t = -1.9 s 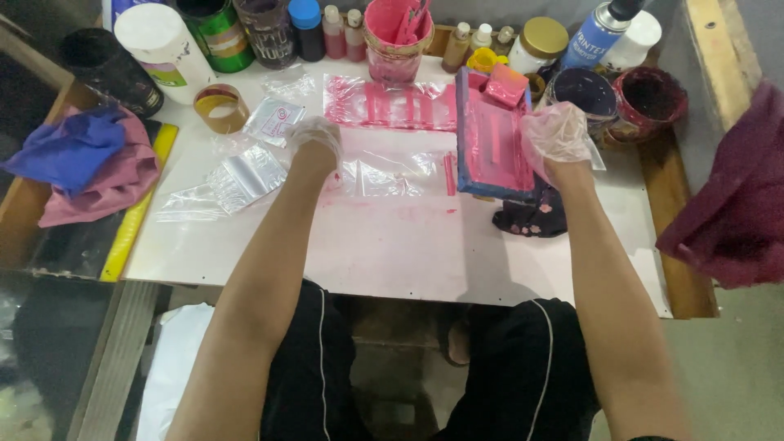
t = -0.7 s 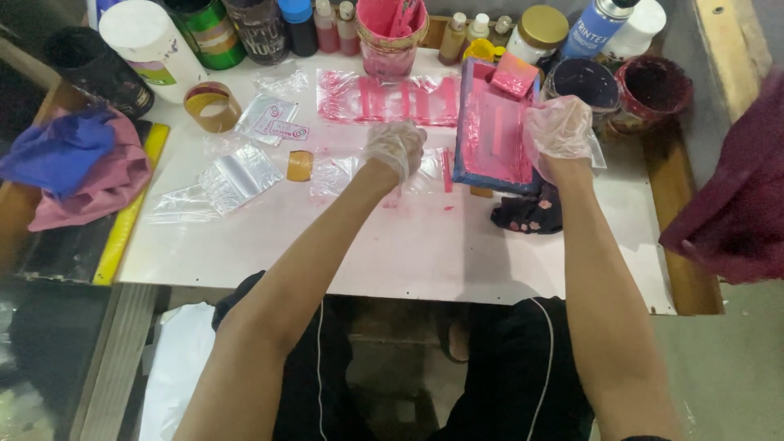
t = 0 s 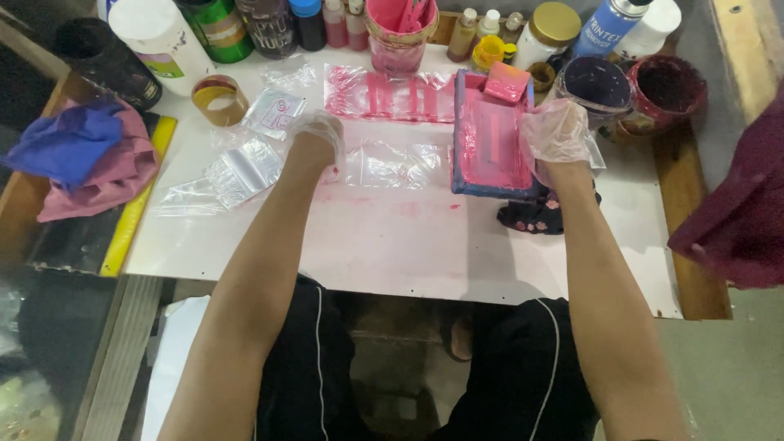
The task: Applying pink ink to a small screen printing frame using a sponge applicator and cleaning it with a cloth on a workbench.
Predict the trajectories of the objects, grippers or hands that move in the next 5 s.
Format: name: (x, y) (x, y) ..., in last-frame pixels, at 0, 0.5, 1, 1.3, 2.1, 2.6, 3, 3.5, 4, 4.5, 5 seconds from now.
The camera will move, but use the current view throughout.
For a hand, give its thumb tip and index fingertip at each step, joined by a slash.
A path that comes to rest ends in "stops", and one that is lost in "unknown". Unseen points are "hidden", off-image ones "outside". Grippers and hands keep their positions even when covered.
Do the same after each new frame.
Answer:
small blue screen printing frame with pink ink: (494, 135) (507, 127) (506, 129) (508, 133) (494, 141) (495, 142) (495, 143) (487, 144) (492, 146) (490, 145) (482, 146)
left hand: (331, 141)/(331, 124) (403, 145)/(402, 134) (439, 177)/(441, 157) (434, 174)/(434, 155) (337, 159)/(332, 152) (327, 166)/(321, 167) (313, 162)/(310, 159) (354, 142)/(356, 138) (396, 202)/(395, 178) (366, 145)/(361, 145) (319, 140)/(319, 141)
right hand: (517, 152)/(517, 152) (529, 145)/(528, 144) (528, 149)/(528, 149) (529, 146)/(529, 145) (511, 144)/(513, 143) (512, 144)/(515, 142) (510, 142)/(514, 140) (502, 139)/(506, 137) (507, 137)/(512, 136) (506, 137)/(512, 135) (497, 132)/(503, 130)

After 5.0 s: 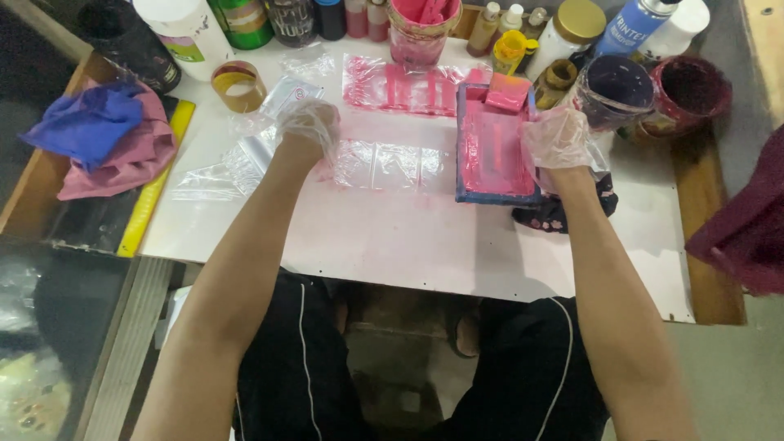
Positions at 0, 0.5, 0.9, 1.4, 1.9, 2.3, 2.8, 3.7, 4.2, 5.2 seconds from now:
small blue screen printing frame with pink ink: (497, 143) (465, 150) (458, 144) (466, 146) (459, 166) (458, 171) (477, 141) (407, 176) stops
pink-stained orange sponge applicator: (507, 94) (507, 94) (507, 94) (507, 94) (507, 94) (488, 123) (504, 81) (424, 128) (424, 121) (430, 117)
left hand: (334, 131)/(333, 132) (387, 121)/(387, 117) (444, 106)/(420, 99) (436, 122)/(442, 118) (444, 131)/(445, 126) (447, 134)/(444, 129) (454, 118)/(449, 115) (394, 165)/(368, 141) (399, 166)/(374, 140) (384, 159)/(374, 140)
right hand: (513, 130)/(520, 128) (489, 130)/(497, 128) (486, 127)/(494, 126) (523, 100)/(514, 103) (505, 115)/(508, 114) (499, 124)/(499, 119) (520, 93)/(520, 88) (434, 137)/(431, 133) stops

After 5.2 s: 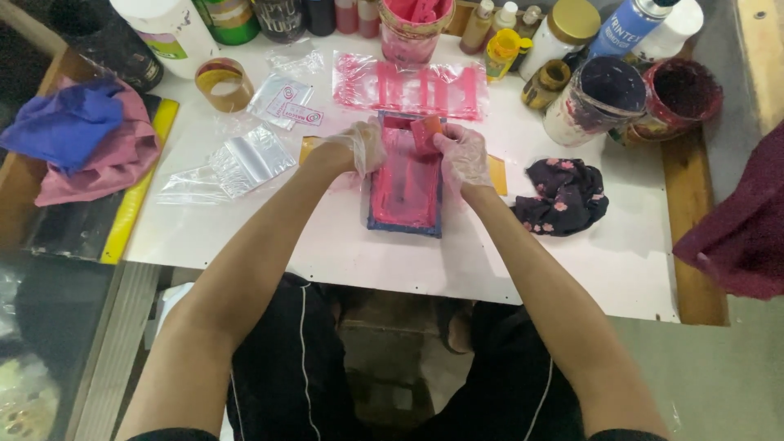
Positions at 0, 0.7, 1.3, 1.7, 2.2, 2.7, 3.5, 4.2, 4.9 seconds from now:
left hand: (377, 160)/(367, 139) (374, 169)/(365, 128) (369, 157)/(364, 124) (376, 160)/(376, 131) (382, 162)/(371, 131) (393, 165)/(367, 136) (394, 168)/(367, 135) (384, 162)/(388, 131) (381, 181)/(386, 121)

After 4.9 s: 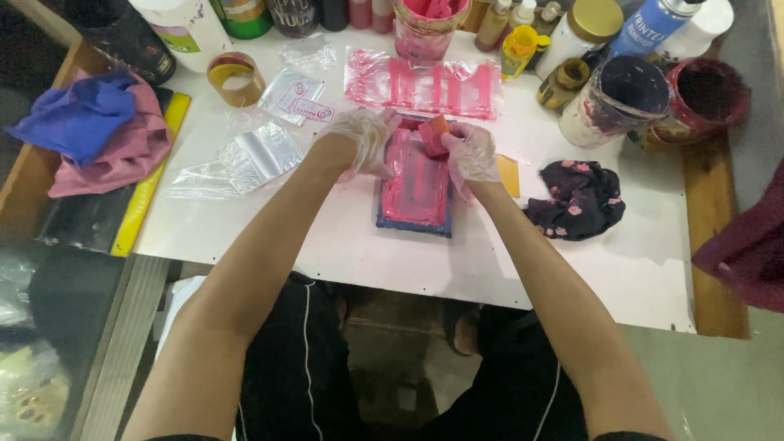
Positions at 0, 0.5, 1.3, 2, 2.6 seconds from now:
left hand: (390, 181)/(396, 120) (383, 199)/(399, 125) (390, 201)/(399, 123) (387, 200)/(402, 121) (385, 182)/(405, 123)

